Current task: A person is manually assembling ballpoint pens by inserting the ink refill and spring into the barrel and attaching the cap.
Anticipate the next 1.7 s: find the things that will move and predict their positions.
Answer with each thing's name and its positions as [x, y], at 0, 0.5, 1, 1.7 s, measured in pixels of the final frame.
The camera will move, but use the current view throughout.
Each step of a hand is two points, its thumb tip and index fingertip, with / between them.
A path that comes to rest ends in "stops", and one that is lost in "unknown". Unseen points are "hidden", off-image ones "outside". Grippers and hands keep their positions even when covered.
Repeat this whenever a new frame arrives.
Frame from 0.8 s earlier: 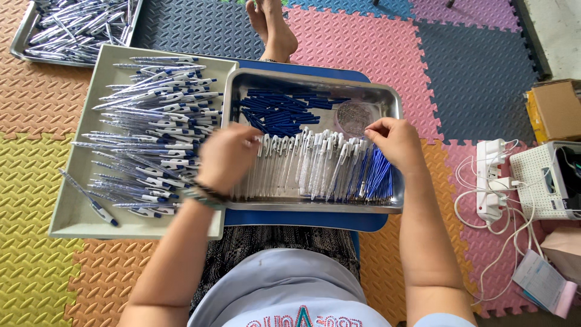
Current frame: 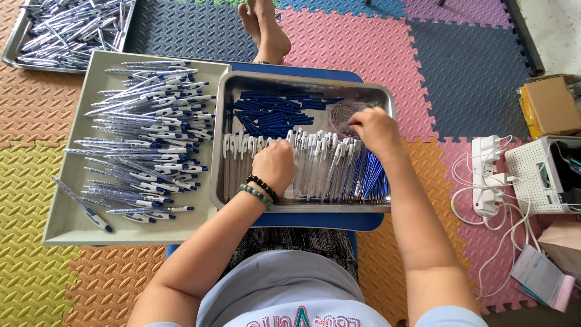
left hand: [283, 159]/[282, 156] [302, 146]/[302, 134] stops
right hand: [352, 128]/[350, 125] [352, 128]/[355, 122] [353, 119]/[351, 108] [356, 110]/[359, 108]

